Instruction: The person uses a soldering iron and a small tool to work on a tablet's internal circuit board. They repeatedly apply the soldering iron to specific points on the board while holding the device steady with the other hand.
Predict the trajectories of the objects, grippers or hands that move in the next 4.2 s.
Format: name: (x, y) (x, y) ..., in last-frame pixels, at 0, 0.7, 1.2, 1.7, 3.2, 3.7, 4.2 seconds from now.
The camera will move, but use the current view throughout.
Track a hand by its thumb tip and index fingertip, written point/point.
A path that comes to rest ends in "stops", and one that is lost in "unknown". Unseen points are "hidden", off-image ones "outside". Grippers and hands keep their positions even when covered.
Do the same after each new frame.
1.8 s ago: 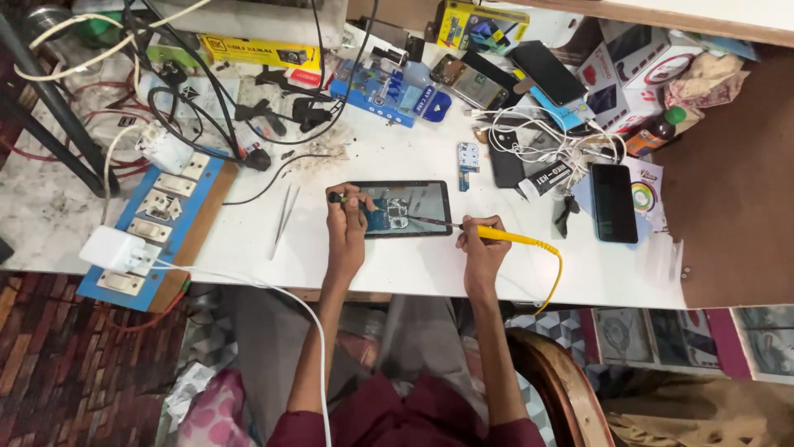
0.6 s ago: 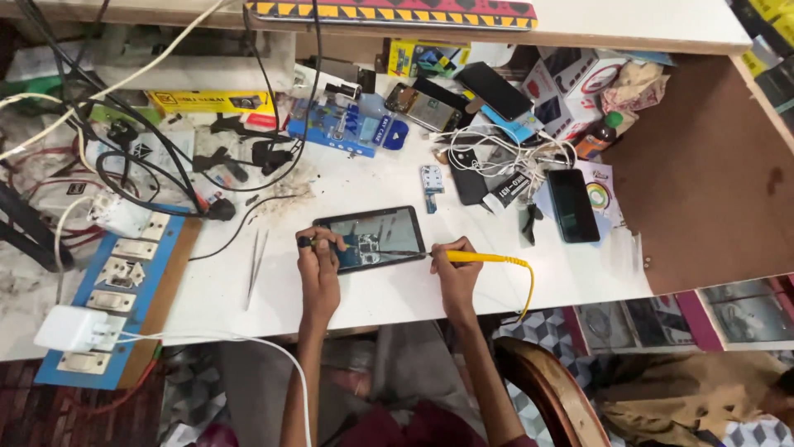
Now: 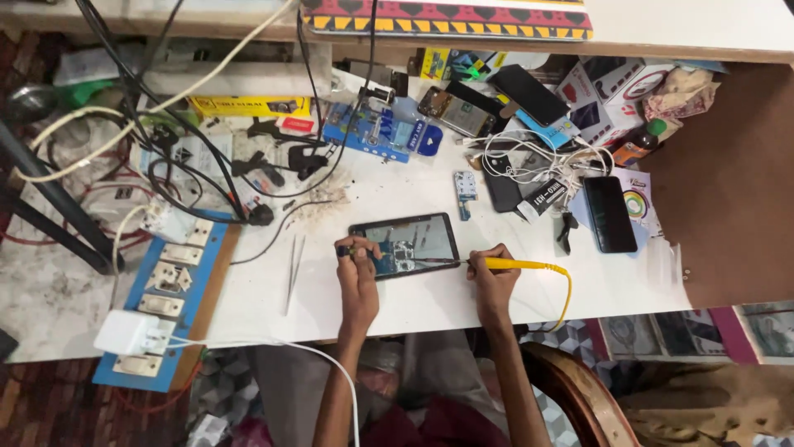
yellow soldering iron: (494, 263) (487, 270) (482, 268) (486, 264) (479, 258) stops
small black and green screwdriver: (351, 251) (342, 252) (337, 248) (335, 249) (337, 242) (339, 245) (342, 250)
left hand: (361, 247)/(367, 247) (352, 248)/(357, 246) (345, 248)/(352, 247) (344, 247)/(350, 244) (346, 240)/(354, 242) (348, 242)/(357, 242) (351, 245)/(359, 242)
right hand: (475, 252)/(480, 257) (466, 260)/(473, 266) (460, 260)/(470, 270) (466, 251)/(472, 259) (460, 245)/(470, 257) stops

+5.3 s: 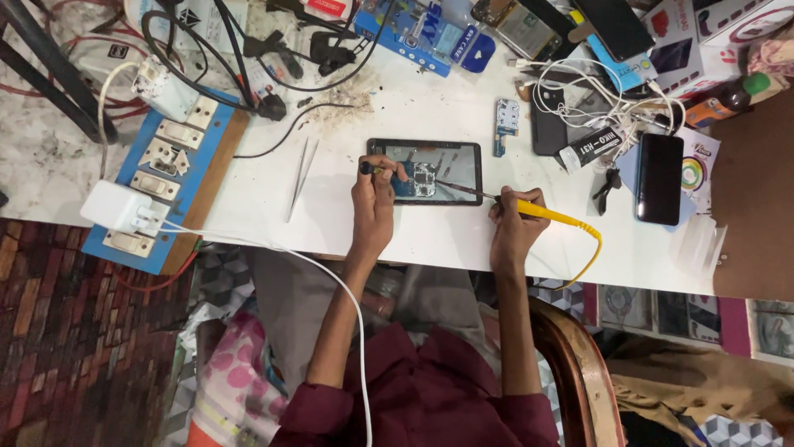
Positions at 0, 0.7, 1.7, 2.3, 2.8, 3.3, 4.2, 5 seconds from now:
yellow soldering iron: (524, 206) (521, 208) (508, 206) (509, 201) (502, 200) (516, 210) stops
right hand: (506, 188)/(513, 202) (504, 187)/(510, 201) (489, 190)/(498, 196) (489, 189)/(497, 196) (482, 193)/(491, 193) (498, 192)/(504, 204) (497, 193)/(508, 205) (493, 194)/(501, 203)

